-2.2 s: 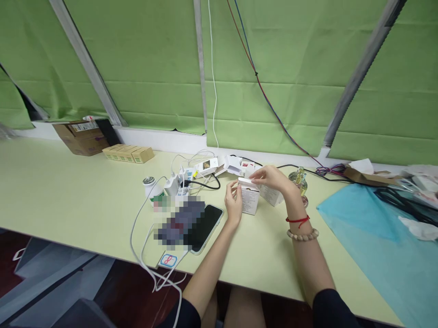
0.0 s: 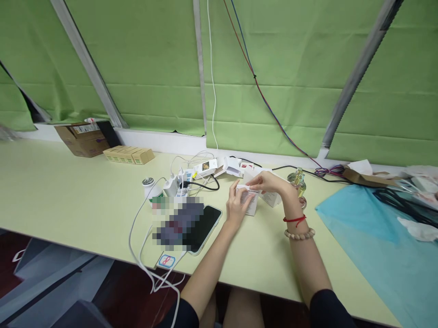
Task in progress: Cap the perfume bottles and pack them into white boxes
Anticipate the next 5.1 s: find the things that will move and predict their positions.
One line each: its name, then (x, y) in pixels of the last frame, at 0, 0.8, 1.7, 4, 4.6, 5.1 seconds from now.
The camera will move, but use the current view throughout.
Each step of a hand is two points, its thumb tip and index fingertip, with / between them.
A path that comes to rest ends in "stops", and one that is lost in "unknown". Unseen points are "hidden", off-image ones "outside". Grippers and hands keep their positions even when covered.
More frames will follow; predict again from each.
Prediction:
left hand: (251, 195)/(247, 191) (252, 196)/(247, 195) (243, 191)/(246, 191) unknown
right hand: (251, 189)/(245, 188) (249, 192)/(245, 190) (250, 197)/(246, 189) (238, 192)/(228, 188) (234, 187)/(238, 169) (239, 174)/(240, 168)

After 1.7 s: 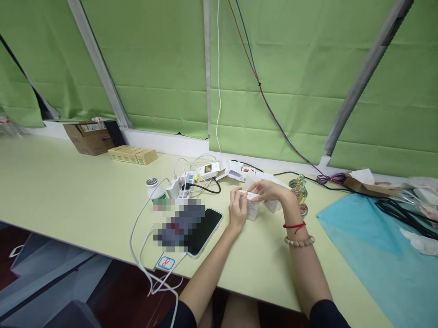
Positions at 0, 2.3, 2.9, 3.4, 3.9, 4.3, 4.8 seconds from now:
white perfume box with picture: (235, 170) (235, 170) (235, 170) (239, 175) (245, 182) (245, 175) (248, 172)
right hand: (252, 201)/(248, 193) (240, 196)/(230, 191) (236, 191)/(240, 173) (241, 178)/(243, 172) (238, 172)/(244, 165) (233, 180)/(243, 157) (234, 182)/(248, 155)

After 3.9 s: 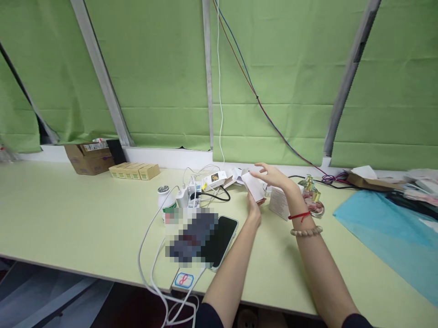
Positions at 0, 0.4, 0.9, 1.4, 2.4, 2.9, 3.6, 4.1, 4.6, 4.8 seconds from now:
white perfume box with picture: (255, 186) (254, 179) (257, 175) (253, 179) (254, 193) (257, 195) (266, 194) (258, 192) (261, 191) (258, 189)
left hand: (249, 187)/(257, 187) (243, 180)/(263, 180) (248, 178)/(262, 178) (245, 180)/(260, 177) (245, 194)/(253, 189) (251, 190)/(261, 186) (245, 191)/(256, 197) (244, 192)/(249, 195) (272, 198)/(255, 187) (269, 194)/(253, 188)
right hand: (250, 172)/(254, 166) (247, 181)/(252, 159) (248, 182)/(257, 156) (241, 183)/(246, 168) (247, 199)/(253, 186) (251, 205)/(265, 184) (253, 204)/(274, 181) (255, 199)/(265, 186) (258, 201)/(261, 191) (258, 203)/(260, 192)

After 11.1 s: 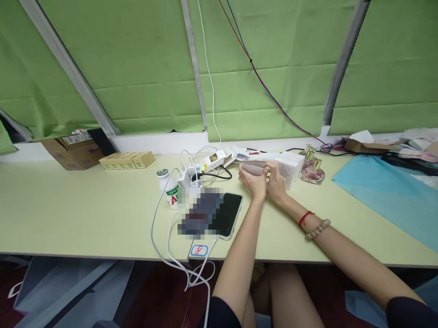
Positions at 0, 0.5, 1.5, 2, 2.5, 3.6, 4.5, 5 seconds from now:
white perfume box with picture: (254, 169) (255, 166) (249, 163) (252, 165) (264, 171) (261, 169) (256, 164) (255, 168)
white cardboard box insert: (214, 159) (214, 159) (214, 159) (214, 159) (214, 159) (214, 159) (215, 146) (224, 155)
left hand: (263, 170)/(243, 163) (263, 170)/(244, 162) (261, 166)/(238, 164) (260, 167)/(239, 165) (245, 171)/(253, 174) (234, 165)/(237, 161) (222, 154)/(215, 142) (230, 168)/(225, 156)
right hand: (264, 173)/(262, 165) (261, 176)/(259, 163) (258, 175)/(268, 155) (259, 176)/(262, 163) (253, 178)/(271, 160) (253, 173)/(267, 155) (249, 175)/(259, 152) (250, 176)/(261, 154)

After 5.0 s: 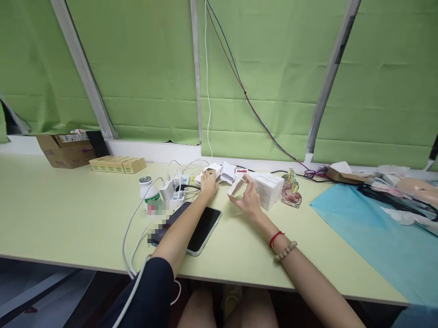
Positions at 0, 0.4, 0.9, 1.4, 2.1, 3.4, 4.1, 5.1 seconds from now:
white perfume box with picture: (237, 187) (238, 187) (260, 175) (260, 178) (264, 175) (251, 177) (241, 191) hidden
white cardboard box insert: (213, 170) (215, 170) (234, 175) (243, 183) (250, 190) hidden hidden hidden
left hand: (217, 184)/(214, 171) (214, 177)/(213, 169) (238, 184)/(229, 178) (250, 192)/(240, 180) (258, 194)/(248, 186) (246, 186)/(239, 176) (231, 186)/(230, 182) unknown
right hand: (232, 194)/(244, 174) (232, 193)/(245, 173) (244, 182)/(272, 166) (256, 182)/(275, 165) (260, 178)/(283, 164) (244, 185)/(263, 167) (242, 189)/(243, 181) (254, 185)/(258, 178)

